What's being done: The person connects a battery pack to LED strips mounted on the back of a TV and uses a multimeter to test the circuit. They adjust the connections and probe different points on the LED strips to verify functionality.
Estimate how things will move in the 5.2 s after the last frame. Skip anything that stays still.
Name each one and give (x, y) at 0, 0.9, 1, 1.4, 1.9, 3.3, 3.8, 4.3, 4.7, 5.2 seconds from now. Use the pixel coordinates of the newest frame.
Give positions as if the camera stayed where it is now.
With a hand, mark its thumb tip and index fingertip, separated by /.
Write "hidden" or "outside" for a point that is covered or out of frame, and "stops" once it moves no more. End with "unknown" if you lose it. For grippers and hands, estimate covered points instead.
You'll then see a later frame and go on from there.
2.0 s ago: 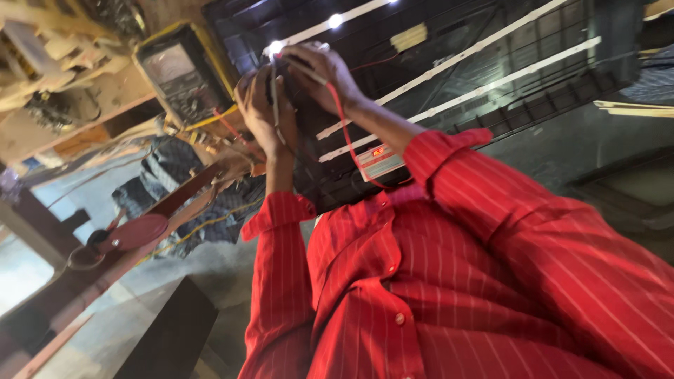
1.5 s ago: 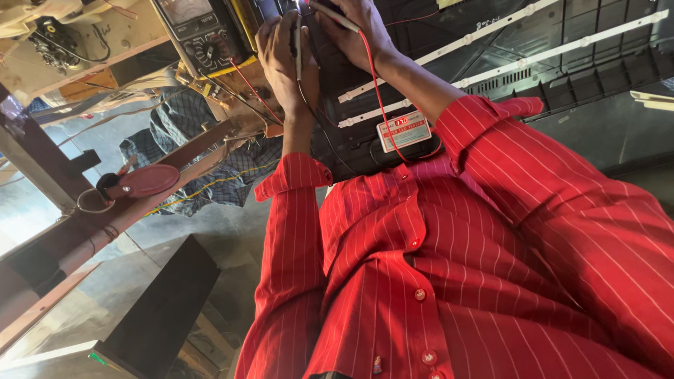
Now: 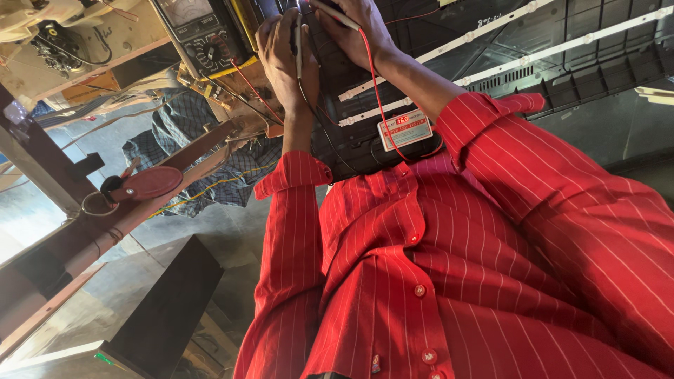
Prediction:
test probe with red lead: (336, 14) (338, 16) (338, 16) (338, 16) (338, 16) (340, 15) (353, 20) (366, 25) (388, 111) (374, 114)
test probe with black lead: (298, 44) (298, 45) (298, 46) (299, 45) (299, 45) (299, 44) (299, 45) (298, 54) (326, 147) (330, 143)
left hand: (304, 28)/(293, 9) (304, 28)/(294, 11) (304, 28)/(294, 10) (304, 28)/(294, 10) (303, 27)/(293, 10) (304, 27)/(294, 9) (304, 30)/(294, 12) (304, 34)/(292, 21) (333, 130)/(324, 112) (339, 129)/(332, 111)

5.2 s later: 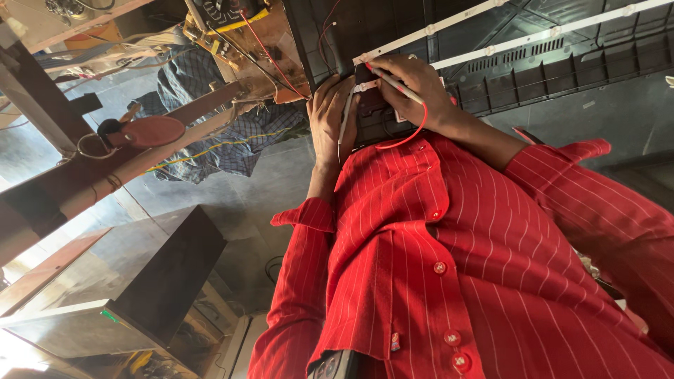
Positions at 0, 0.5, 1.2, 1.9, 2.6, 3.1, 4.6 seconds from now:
test probe with red lead: (396, 83) (395, 83) (395, 83) (393, 82) (391, 84) (390, 87) (390, 53)
right hand: (381, 85)/(371, 62) (378, 83)/(368, 61) (377, 84)/(368, 63) (376, 82)/(366, 61) (374, 84)/(364, 62) (375, 83)/(365, 63) (368, 62)/(363, 48)

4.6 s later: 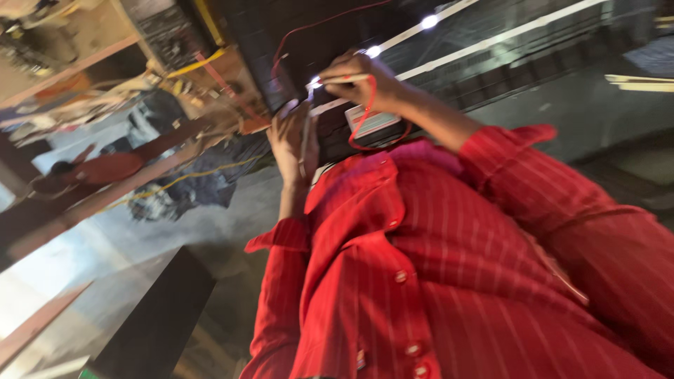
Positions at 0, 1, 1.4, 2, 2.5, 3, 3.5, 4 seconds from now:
test probe with red lead: (347, 79) (337, 78) (322, 69) (321, 72) (328, 91) (338, 98) (341, 101) (342, 102)
right hand: (327, 89)/(321, 77) (323, 89)/(317, 78) (319, 80)/(312, 76) (317, 85)/(312, 78) (320, 96)/(315, 84) (326, 99)/(315, 84) (331, 102)/(318, 84) (331, 103)/(317, 85)

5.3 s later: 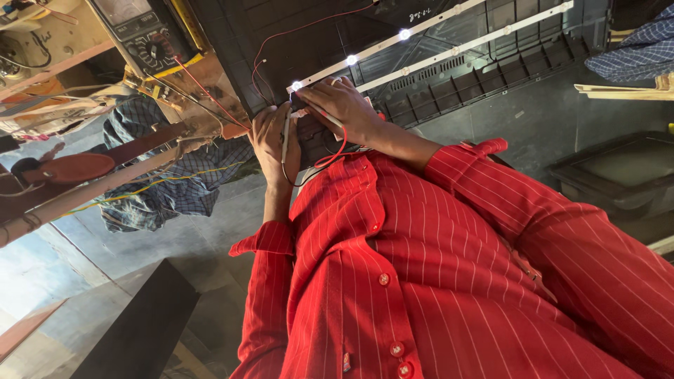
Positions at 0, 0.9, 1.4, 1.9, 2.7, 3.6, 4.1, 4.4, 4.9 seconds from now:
test probe with red lead: (322, 112) (335, 120) (330, 126) (330, 126) (330, 127) (322, 130) (311, 101) stops
test probe with black lead: (286, 133) (290, 155) (291, 157) (290, 156) stops
left hand: (292, 121)/(286, 104) (299, 141)/(291, 125) (298, 143)/(292, 128) (297, 142)/(292, 127) stops
right hand: (309, 111)/(295, 89) (321, 122)/(307, 108) (316, 129)/(300, 117) (316, 129)/(301, 117) (315, 130)/(299, 116) (319, 130)/(302, 115) (305, 113)/(299, 106) stops

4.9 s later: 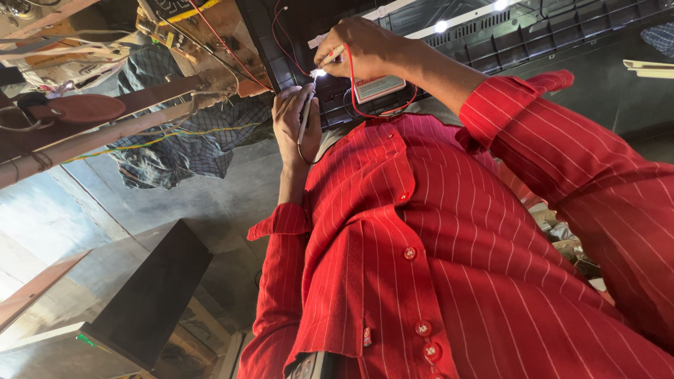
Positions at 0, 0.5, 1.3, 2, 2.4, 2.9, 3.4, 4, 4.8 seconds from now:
test probe with red lead: (333, 55) (334, 55) (335, 56) (331, 58) (329, 59) (335, 55) (346, 62) (419, 19) (401, 17)
test probe with black lead: (305, 115) (306, 115) (305, 116) (303, 116) (303, 115) (305, 114) (306, 115) (328, 98) (358, 95)
white LED strip: (398, 5) (398, 5) (398, 5) (398, 5) (398, 5) (398, 5) (398, 5) (398, 3) (377, 10)
left hand: (314, 101)/(310, 84) (314, 100)/(310, 85) (314, 100)/(310, 85) (312, 101)/(309, 87) (312, 100)/(308, 86) (313, 99)/(309, 85) (315, 101)/(311, 85) (338, 80)/(332, 58) (359, 98)/(355, 50)
right hand: (326, 69)/(321, 64) (327, 71)/(321, 64) (327, 70)/(322, 64) (324, 73)/(319, 64) (324, 73)/(319, 67) (326, 72)/(321, 62) (331, 73)/(316, 59) (417, 6)/(417, 4) (395, 12)/outside

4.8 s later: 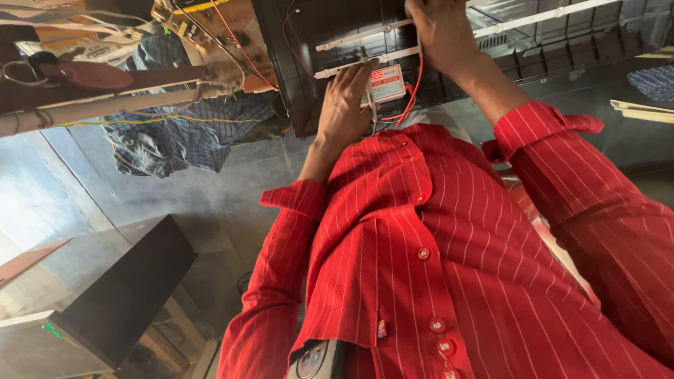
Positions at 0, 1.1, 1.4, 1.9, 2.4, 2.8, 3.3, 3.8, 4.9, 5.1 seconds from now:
test probe with red lead: (419, 34) (389, 52) (429, 38) (449, 43) (461, 48) (383, 93) (342, 78) (347, 75) stops
test probe with black lead: (372, 103) (294, 101) (282, 98) (259, 80) (258, 67) (251, 76) (284, 89) (292, 88) stops
white LED strip: (398, 25) (371, 62) (405, 44) (422, 35) (419, 29) (427, 26) stops
left hand: (372, 107)/(374, 61) (256, 69)/(268, 69) (265, 73)/(264, 76) (267, 87)/(252, 74) (264, 77)/(246, 36) (259, 67)/(245, 42) (298, 75)/(291, 59) (308, 74)/(304, 60) stops
right hand: (413, 29)/(414, 15) (383, 64)/(379, 57) (418, 48)/(422, 41) (448, 35)/(448, 32) (446, 39)/(447, 20) (358, 85)/(349, 61) (326, 76)/(318, 52) (331, 72)/(326, 52) stops

